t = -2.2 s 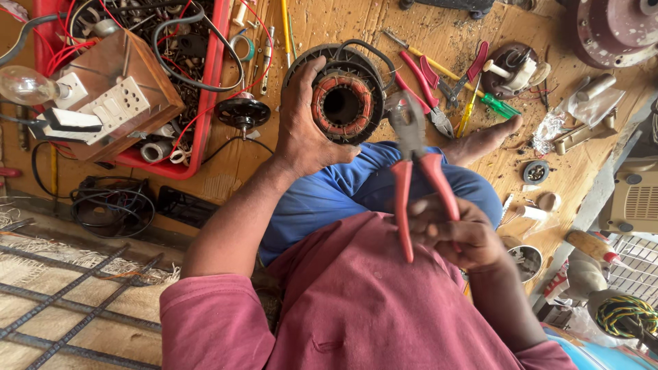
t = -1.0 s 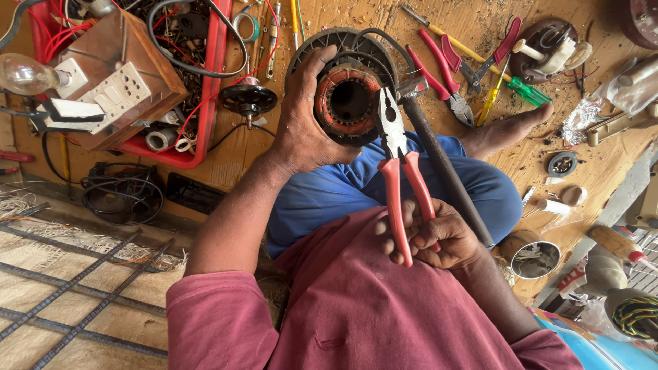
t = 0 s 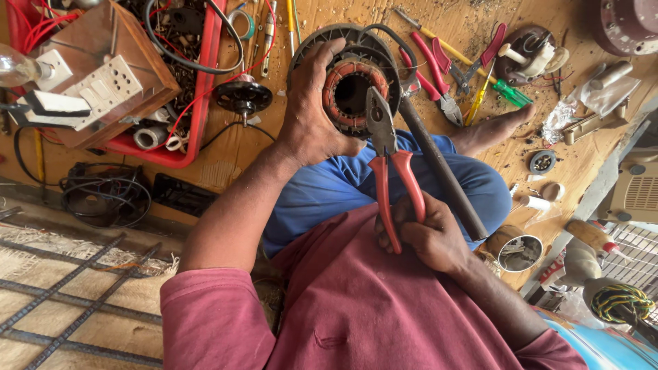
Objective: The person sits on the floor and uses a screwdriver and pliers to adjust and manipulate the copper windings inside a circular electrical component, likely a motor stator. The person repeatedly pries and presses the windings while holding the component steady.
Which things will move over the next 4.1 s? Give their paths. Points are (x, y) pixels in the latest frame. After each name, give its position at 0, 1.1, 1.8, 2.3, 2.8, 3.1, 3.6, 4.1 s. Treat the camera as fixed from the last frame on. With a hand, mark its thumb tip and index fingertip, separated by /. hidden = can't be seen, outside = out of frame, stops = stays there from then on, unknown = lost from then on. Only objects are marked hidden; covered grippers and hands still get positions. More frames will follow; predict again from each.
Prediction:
motor stator with copper windings: (356, 95) (373, 79) (371, 83) (368, 83) (368, 83) (365, 89) (369, 87) (388, 94)
large red-handled combination pliers: (389, 154) (562, 142) (558, 138) (554, 138) (549, 141) (512, 119) (477, 90) (481, 94)
left hand: (358, 139)/(340, 42) (413, 83)/(381, 95) (373, 83)/(371, 88) (362, 82)/(361, 89) (361, 85)/(364, 89) (361, 85)/(360, 87) (367, 81)/(339, 43) (387, 87)/(375, 66)
right hand: (400, 232)/(401, 223) (531, 226)/(531, 193) (529, 215)/(534, 187) (525, 212)/(531, 185) (523, 212)/(529, 186) (514, 185)/(517, 165) (462, 115)/(471, 98) (470, 118)/(478, 98)

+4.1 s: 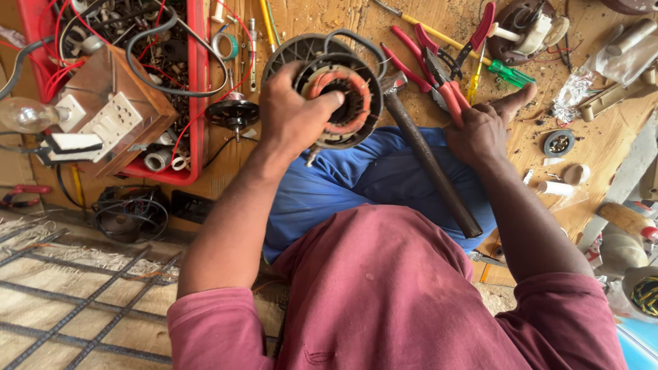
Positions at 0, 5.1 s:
large red-handled combination pliers: (447, 86) (424, 46)
small yellow-handled screwdriver: (475, 79) (414, 67)
right hand: (438, 112)/(445, 90) (420, 47)/(422, 40)

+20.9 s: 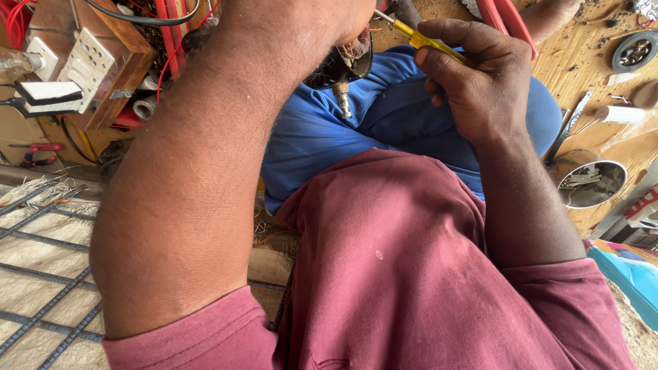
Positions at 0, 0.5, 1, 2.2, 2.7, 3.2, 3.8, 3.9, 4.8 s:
motor stator with copper windings: hidden hidden hidden (353, 48) (350, 49) (351, 45) (355, 43) (356, 45) (348, 26)
small yellow-handled screwdriver: (415, 38) (408, 35) (411, 46) (421, 43) (416, 44) (420, 40) (411, 51) (408, 54) (398, 53)
right hand: (421, 55)/(423, 28) (416, 53)/(418, 24) (425, 56)/(415, 40) (433, 58)/(429, 32) (425, 59)/(425, 30) (436, 54)/(432, 31) (421, 70)/(418, 42) (416, 71)/(414, 43) (407, 73)/(396, 42)

